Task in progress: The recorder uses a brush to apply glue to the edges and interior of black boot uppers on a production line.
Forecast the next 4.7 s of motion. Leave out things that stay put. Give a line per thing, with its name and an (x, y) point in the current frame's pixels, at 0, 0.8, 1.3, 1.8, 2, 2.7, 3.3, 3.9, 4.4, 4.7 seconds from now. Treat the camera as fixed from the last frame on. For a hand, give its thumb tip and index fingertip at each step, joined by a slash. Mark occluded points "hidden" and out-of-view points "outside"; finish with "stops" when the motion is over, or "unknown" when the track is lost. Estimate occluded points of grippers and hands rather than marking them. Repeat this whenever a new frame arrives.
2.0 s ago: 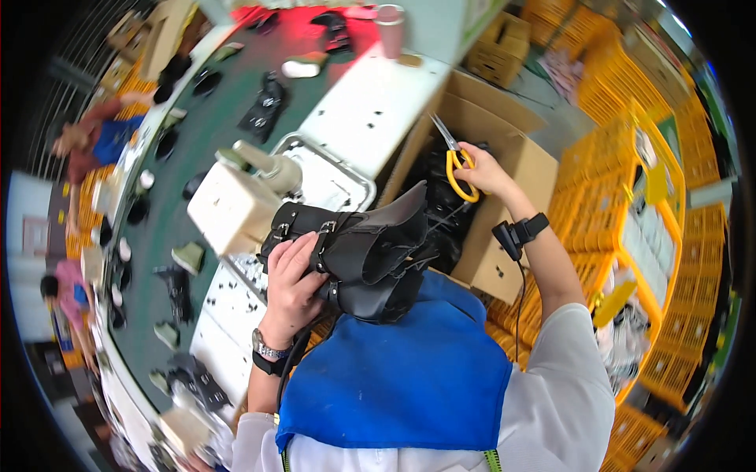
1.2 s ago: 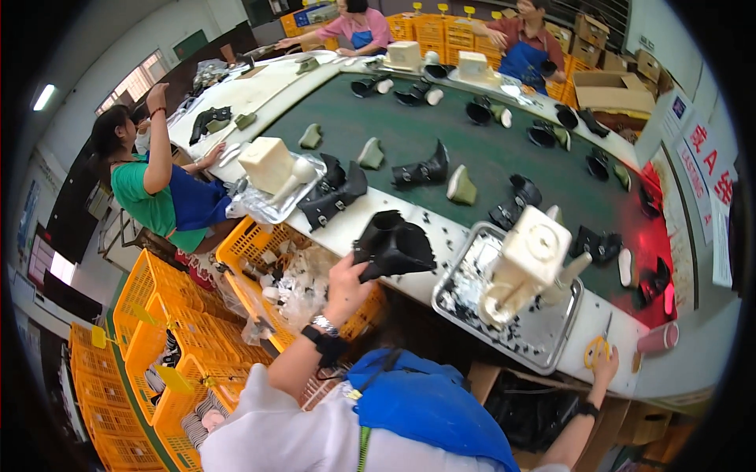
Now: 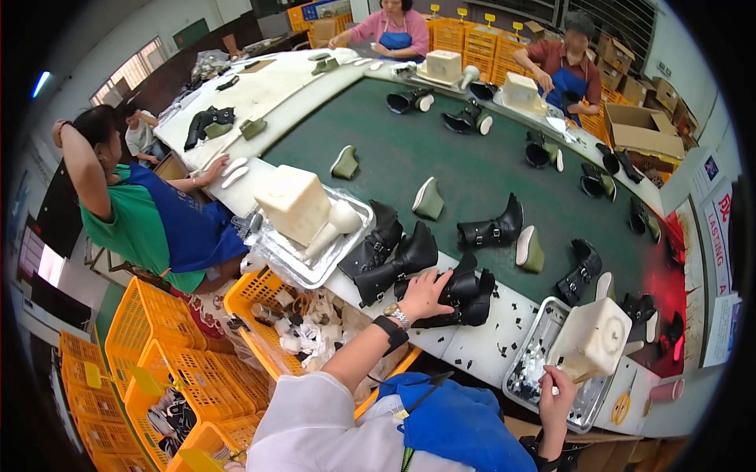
black buckled boot upper: (470, 304) (535, 335) (523, 346) (534, 343) (549, 347) (512, 314) (510, 329) (521, 363) (524, 367) (528, 364)
black buckled boot upper: (449, 286) (455, 302) stops
wooden glue brush: (565, 374) (565, 374) (565, 374) (565, 374) (565, 374) (572, 374) (576, 386) (594, 373) (579, 375) (583, 378)
left hand: (449, 308)/(450, 270) (503, 346)/(528, 317) (516, 393)/(514, 315) (522, 376)/(536, 324) (518, 373)/(550, 328) (505, 334)/(514, 302) (502, 337)/(507, 326) (505, 367)/(522, 357) (506, 377)/(526, 362) (503, 385)/(534, 354)
right hand: (549, 377)/(547, 370) (542, 364)/(554, 350) (521, 381)/(522, 370) (537, 363)/(536, 347) (546, 362)/(547, 340) (576, 379)/(586, 374) (582, 383)/(580, 386) (609, 374)/(598, 370) (580, 377)/(581, 372) (585, 377)/(585, 374)

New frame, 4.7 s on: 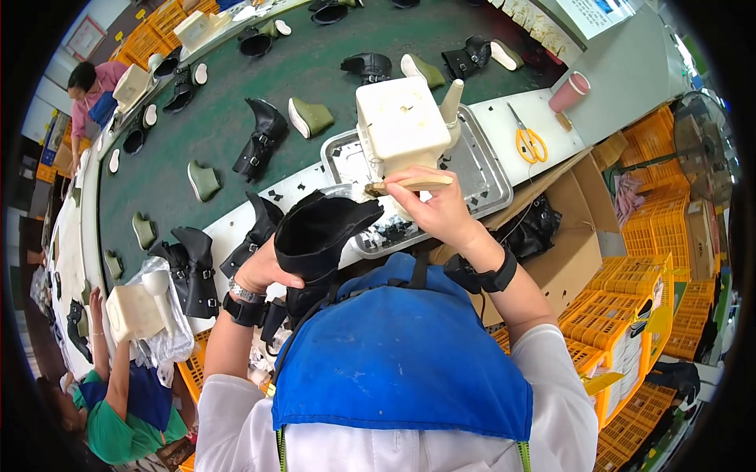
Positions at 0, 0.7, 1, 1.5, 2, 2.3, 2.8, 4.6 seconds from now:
black buckled boot upper: (317, 242) (344, 226) (334, 215) (346, 223) (320, 191) (308, 178) (316, 185) (333, 249)
wooden glue brush: (405, 184) (377, 151) (392, 162) (384, 151) (381, 163) (362, 182) (372, 165) (288, 185)
left hand: (303, 291)/(324, 222) (335, 263)/(328, 204) (327, 254)/(319, 197) (336, 263)/(327, 203) (327, 227)/(294, 178) (318, 216)/(283, 171) (318, 224)/(292, 181) (267, 221)/(312, 235)
right hand: (389, 190)/(389, 186) (366, 156)/(378, 158) (381, 161)/(388, 169) (373, 149)/(382, 154) (368, 163)/(372, 162) (358, 181)/(360, 179) (367, 163)/(367, 159) (291, 185)/(298, 179)

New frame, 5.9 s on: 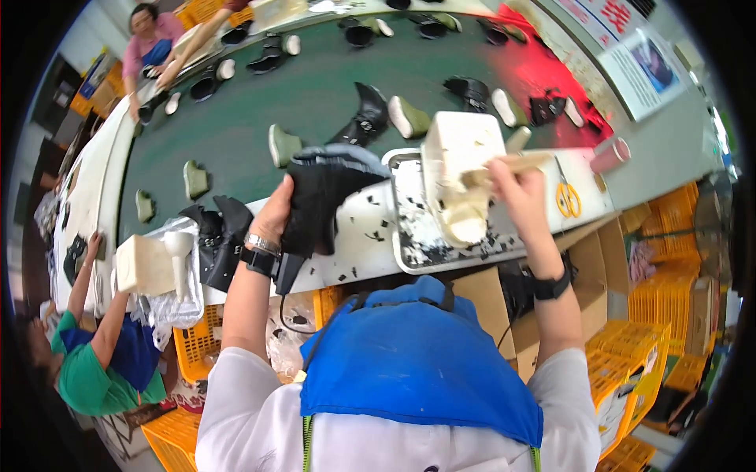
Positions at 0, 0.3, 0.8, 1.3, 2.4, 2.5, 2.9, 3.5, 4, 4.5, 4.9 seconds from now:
black buckled boot upper: (321, 198) (225, 140) (251, 144) (264, 154) stops
black buckled boot upper: (300, 238) (300, 238) (300, 238) (300, 238) (324, 198) (324, 195) (351, 233) (401, 255) (398, 237) (401, 226) (398, 232)
wooden glue brush: (506, 170) (502, 203) (493, 211) (497, 199) (477, 215) (474, 218) (484, 220) (472, 198) (475, 194) (454, 180) (458, 156)
left hand: (288, 180)/(316, 184) (235, 132)/(216, 116) (257, 159)/(254, 140) (290, 152)/(308, 124) (327, 224)/(306, 175) (317, 223)/(316, 184) (318, 256)/(343, 224) (361, 274)/(395, 244) (371, 279)/(383, 210) (388, 268)/(380, 197) (382, 282)/(371, 202)
right hand: (487, 170)/(482, 175) (495, 197)/(489, 201) (486, 203)/(482, 208) (492, 190)/(486, 192) (472, 215)/(473, 218) (467, 216)/(471, 222) (477, 220)/(482, 227) (466, 195)/(459, 197) (464, 193)/(463, 197) (448, 179)/(455, 186) (452, 153)/(448, 162)

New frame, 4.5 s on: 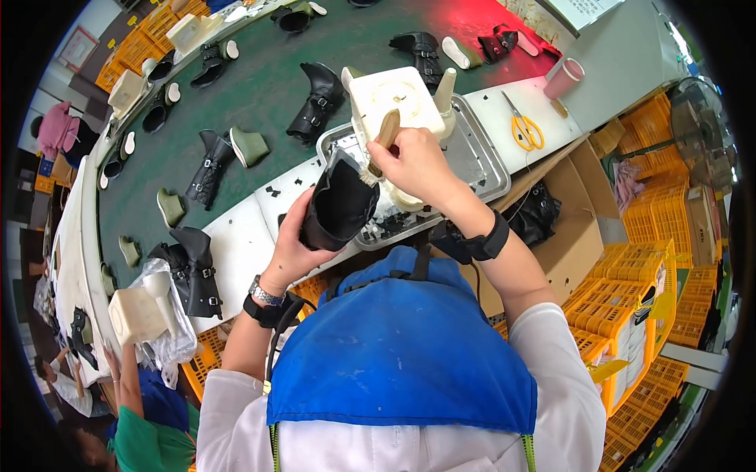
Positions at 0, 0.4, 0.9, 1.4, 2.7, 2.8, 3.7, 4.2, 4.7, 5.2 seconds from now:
black buckled boot upper: (339, 206) (336, 214) (335, 205) (321, 183) (301, 172) (299, 169) (271, 191) (334, 226) (337, 238) (326, 232)
wooden glue brush: (382, 144) (377, 118) (389, 134) (377, 172) (376, 196) (376, 195) (423, 182) (406, 127) (352, 156) (364, 163)
left hand: (340, 252)/(310, 182) (334, 268)/(304, 191) (331, 252)/(308, 187) (321, 226)/(313, 186) (304, 205)/(295, 186) (304, 207)/(291, 183) (253, 211)/(264, 176) (306, 234)/(324, 207) (305, 245)/(319, 226) (302, 246)/(310, 225)
right hand: (373, 145)/(386, 150) (367, 117)/(369, 128) (376, 133)/(379, 139) (363, 177)/(367, 178) (357, 196)/(356, 192) (357, 195)/(357, 189) (416, 185)/(424, 187) (398, 121)/(390, 132) (341, 169)/(352, 167) (354, 178)/(378, 181)

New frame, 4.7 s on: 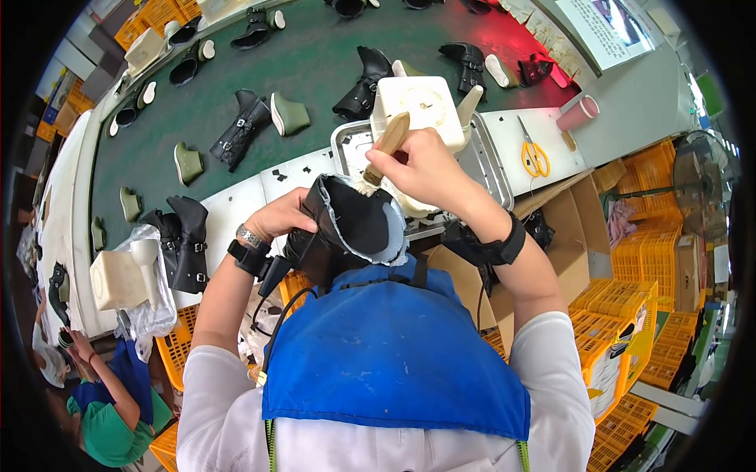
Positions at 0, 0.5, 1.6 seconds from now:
black buckled boot upper: (348, 228) (338, 221) (223, 151)
wooden glue brush: (385, 149) (397, 157) (444, 184)
left hand: (318, 230)/(333, 213) (314, 230)/(325, 210) (220, 175)/(207, 157)
right hand: (373, 159)/(382, 159) (386, 170)/(406, 177) (437, 182)/(440, 185)

